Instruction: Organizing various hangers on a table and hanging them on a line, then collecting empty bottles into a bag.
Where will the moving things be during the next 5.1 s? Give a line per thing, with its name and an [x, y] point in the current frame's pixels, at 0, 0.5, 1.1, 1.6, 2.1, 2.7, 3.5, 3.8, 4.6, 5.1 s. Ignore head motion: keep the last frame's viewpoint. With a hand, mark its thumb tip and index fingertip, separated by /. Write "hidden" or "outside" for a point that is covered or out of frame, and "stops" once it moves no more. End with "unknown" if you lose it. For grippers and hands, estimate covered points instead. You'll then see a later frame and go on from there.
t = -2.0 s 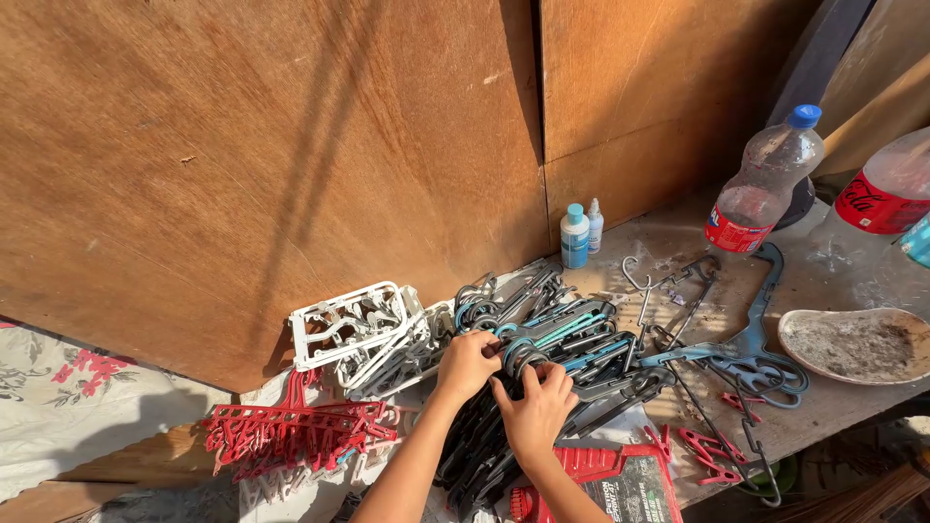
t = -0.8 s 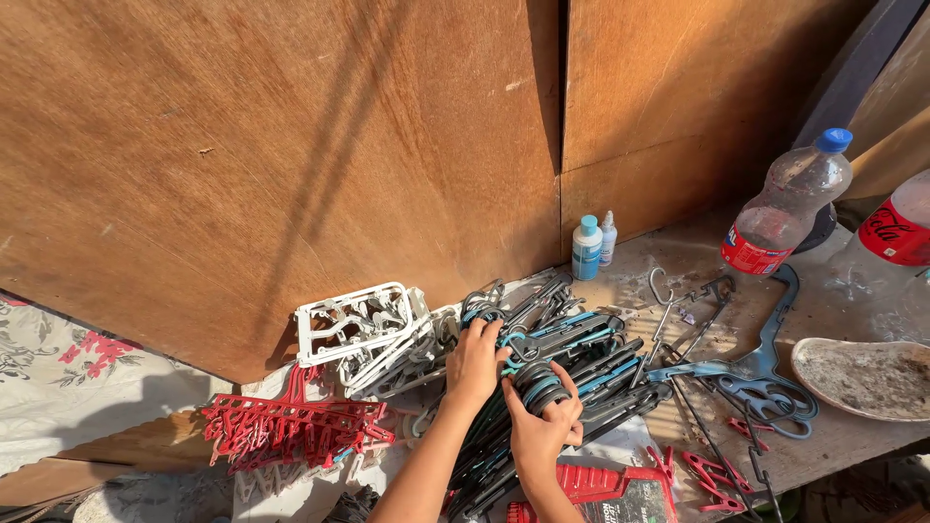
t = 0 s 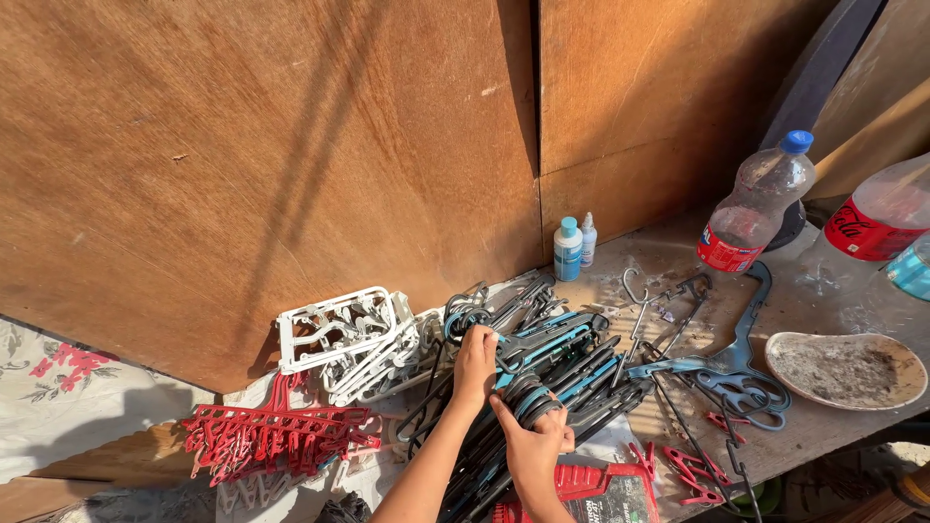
bundle of black, blue and green hangers: [529, 398] [523, 398] [490, 391] [344, 478] [323, 498] [309, 488] outside outside hidden hidden
bundle of black and gray hangers: [503, 308] [503, 308] [503, 308] [503, 308] [501, 367] [496, 369] [490, 405] outside hidden hidden
left hand: [495, 334]/[489, 336] [505, 367]/[502, 326] [459, 361]/[424, 279] [375, 429]/[316, 318] [308, 427]/[287, 368] [280, 437]/[263, 398] outside outside unknown
right hand: [494, 404]/[502, 396] [490, 397]/[499, 393] [472, 364]/[483, 351] [346, 382]/[335, 394] [461, 406]/[459, 391] [492, 359]/[489, 341] [479, 396]/[473, 393] outside unknown

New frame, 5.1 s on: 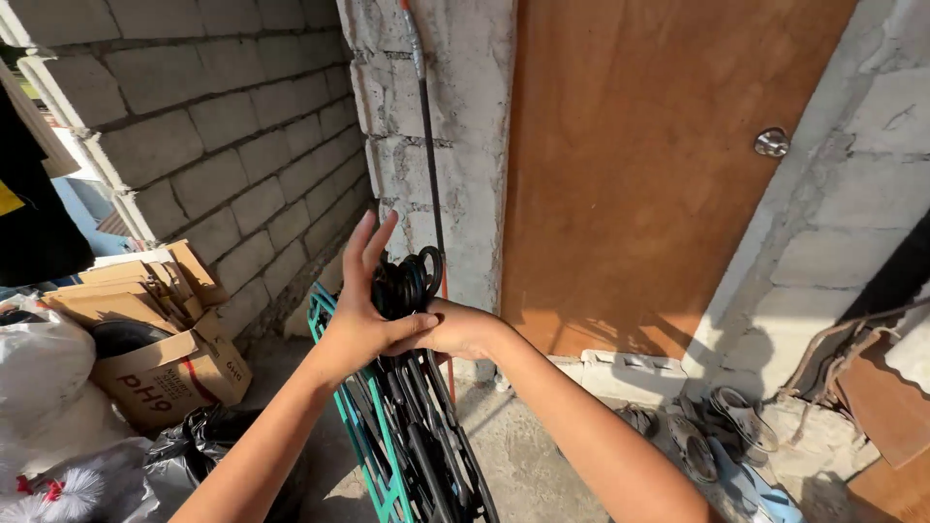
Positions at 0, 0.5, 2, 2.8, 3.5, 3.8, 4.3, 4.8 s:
bundle of black, blue and green hangers: [400, 400] [296, 305] [243, 204] [243, 227] [112, 160] outside hidden hidden
left hand: [431, 323]/[371, 213] [264, 202]/[188, 137] [192, 205]/[168, 118] [182, 236]/[158, 193] [11, 87]/[11, 23] outside unknown
right hand: [391, 341]/[378, 334] [280, 282]/[281, 257] [250, 194]/[199, 170] [276, 216]/[210, 208] [167, 176]/[57, 112] outside unknown

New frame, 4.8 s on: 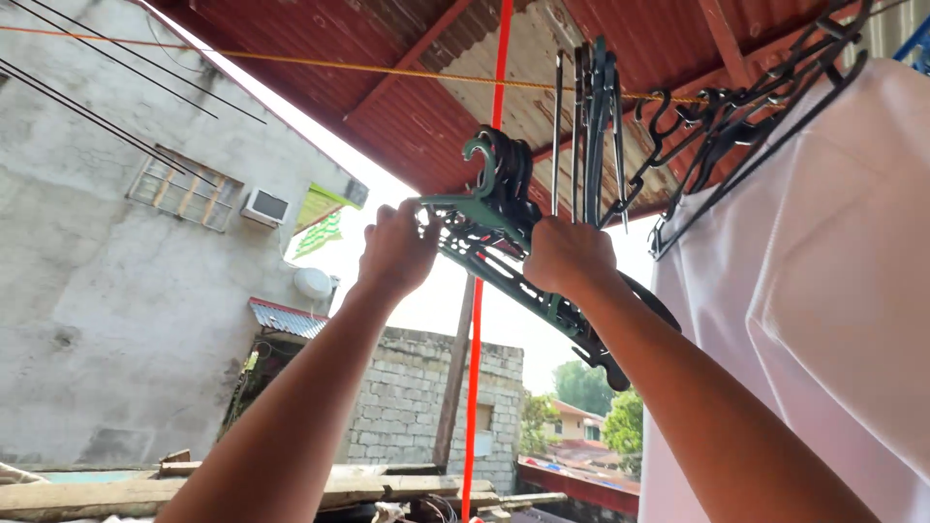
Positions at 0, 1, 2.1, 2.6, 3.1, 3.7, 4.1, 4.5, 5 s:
bundle of black, blue and green hangers: [509, 247] [583, 180] [603, 173] [617, 139] [568, 176] hidden hidden hidden hidden
left hand: [439, 223]/[418, 205] [390, 214]/[378, 219] [563, 204]/[587, 214] [474, 178]/[487, 201] [320, 231]/[337, 268] unknown
right hand: [535, 261]/[544, 251] [564, 199]/[579, 192] [606, 186]/[605, 187] [519, 161]/[521, 149] [391, 205]/[395, 176] unknown

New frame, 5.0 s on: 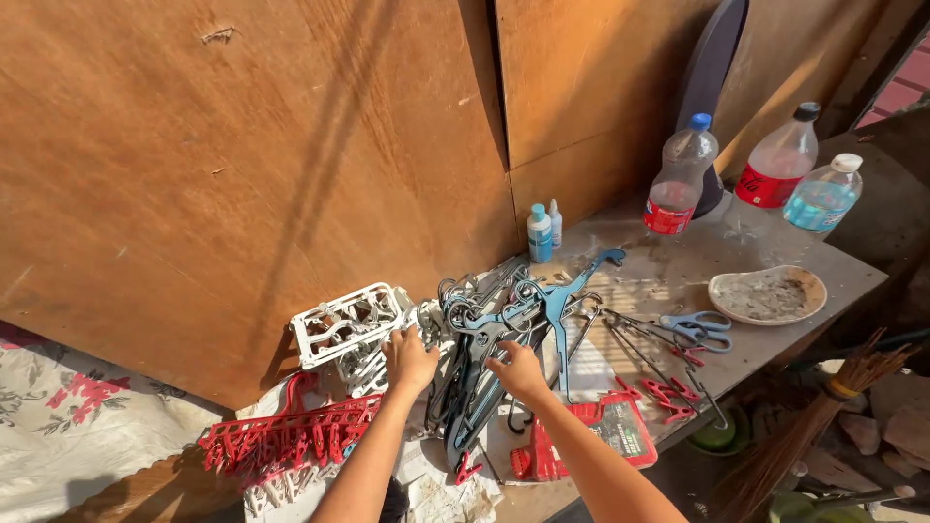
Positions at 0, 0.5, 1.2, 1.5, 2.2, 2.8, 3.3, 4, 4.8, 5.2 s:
bundle of black and gray hangers: [480, 356] [479, 349] [489, 346] [490, 346] [490, 352] [497, 348] [503, 341] [486, 355] [457, 363] [447, 374]
wide light blue hanger: [557, 298] [557, 298] [557, 298] [557, 298] [557, 298] [557, 298] [557, 298] [587, 295] [567, 316] [586, 309]
left hand: [435, 352]/[415, 331] [441, 307]/[437, 301] [471, 320]/[460, 325] [457, 304]/[461, 313] [487, 325]/[465, 290] [495, 313]/[466, 273] [513, 323]/[494, 279] [482, 314]/[468, 292] [458, 311]/[434, 296] [436, 326]/[415, 311]
right hand: [488, 363]/[500, 348] [454, 342]/[471, 316] [468, 333]/[494, 321] [467, 336]/[499, 323] [495, 339]/[510, 320] [494, 338]/[507, 326] [507, 334]/[522, 316] [565, 303]/[566, 301] [547, 351]/[562, 352] [567, 348]/[584, 350]

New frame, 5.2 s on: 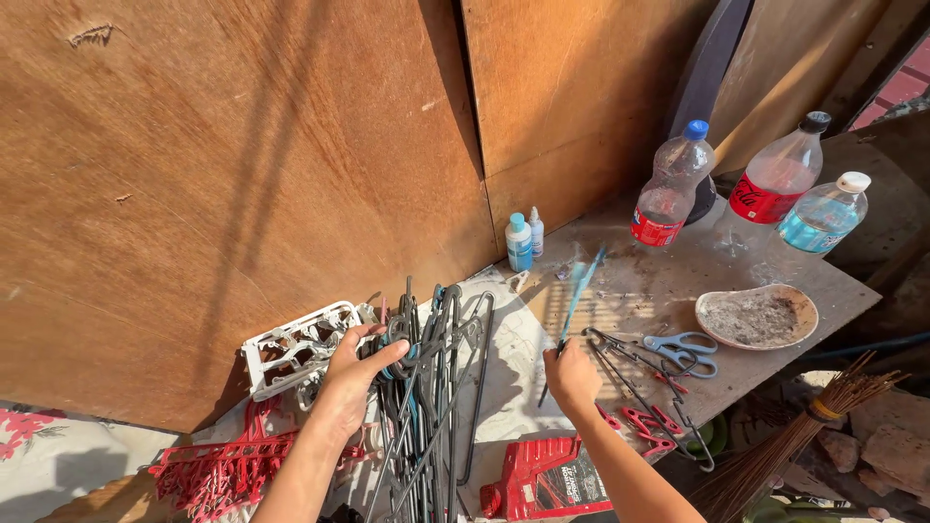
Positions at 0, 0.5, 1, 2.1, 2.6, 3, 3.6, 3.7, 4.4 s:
bundle of black and gray hangers: [418, 400] [405, 399] [362, 416] [437, 461] outside outside outside outside outside
wide light blue hanger: [570, 320] [598, 340] [591, 336] [591, 336] [591, 336] hidden hidden hidden hidden
gray plastic hanger: [474, 381] [474, 381] [460, 368] [500, 481] outside hidden hidden hidden hidden
bunch of red and pink clip hangers: [232, 472] [232, 472] [232, 472] [232, 472] [232, 472] [263, 454] [233, 481] [241, 481] [251, 491]
left hand: [406, 350]/[385, 329] [374, 358]/[360, 332] [330, 372]/[309, 353] [392, 389]/[361, 376] outside outside outside outside outside
right hand: [549, 357]/[567, 359] [570, 360]/[566, 364] [443, 398]/[453, 397] [522, 396]/[519, 388] [375, 492]/[376, 490] [300, 428]/[311, 406] [302, 477]/[307, 431] [308, 470]/[311, 440] [305, 470]/[302, 431]

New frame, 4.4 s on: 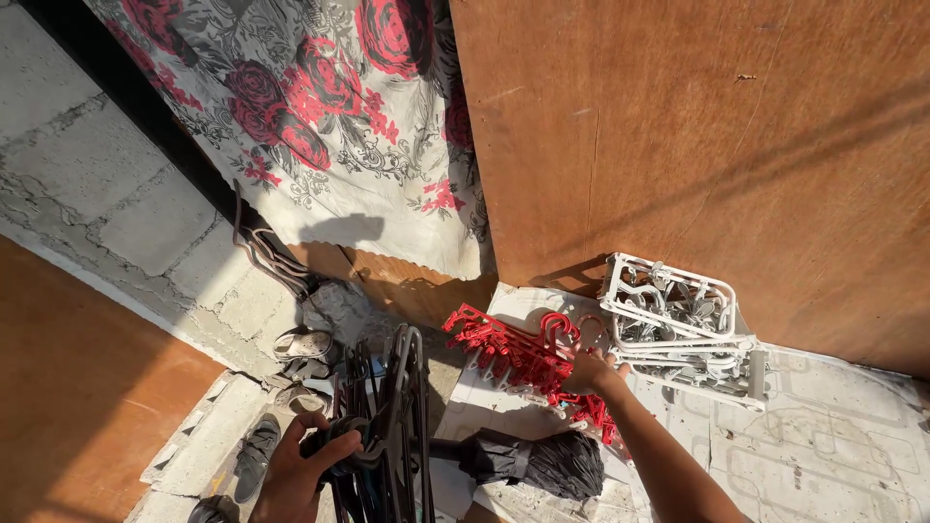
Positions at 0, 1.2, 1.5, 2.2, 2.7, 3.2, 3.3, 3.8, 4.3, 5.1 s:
bundle of black and gray hangers: [378, 429] [388, 390] [368, 388] [328, 440] [290, 469] outside outside outside hidden hidden
bunch of red and pink clip hangers: [526, 363] [537, 372] [555, 372] [544, 382] [445, 386] outside outside outside hidden hidden
left hand: [347, 435]/[330, 425] [356, 403]/[337, 394] [337, 440]/[327, 412] [294, 480]/[268, 477] [248, 470]/[219, 473] outside outside unknown
right hand: [561, 385]/[571, 353] [554, 322]/[552, 336] [571, 323]/[573, 338] [558, 347]/[564, 353] [468, 316]/[478, 310] outside outside unknown

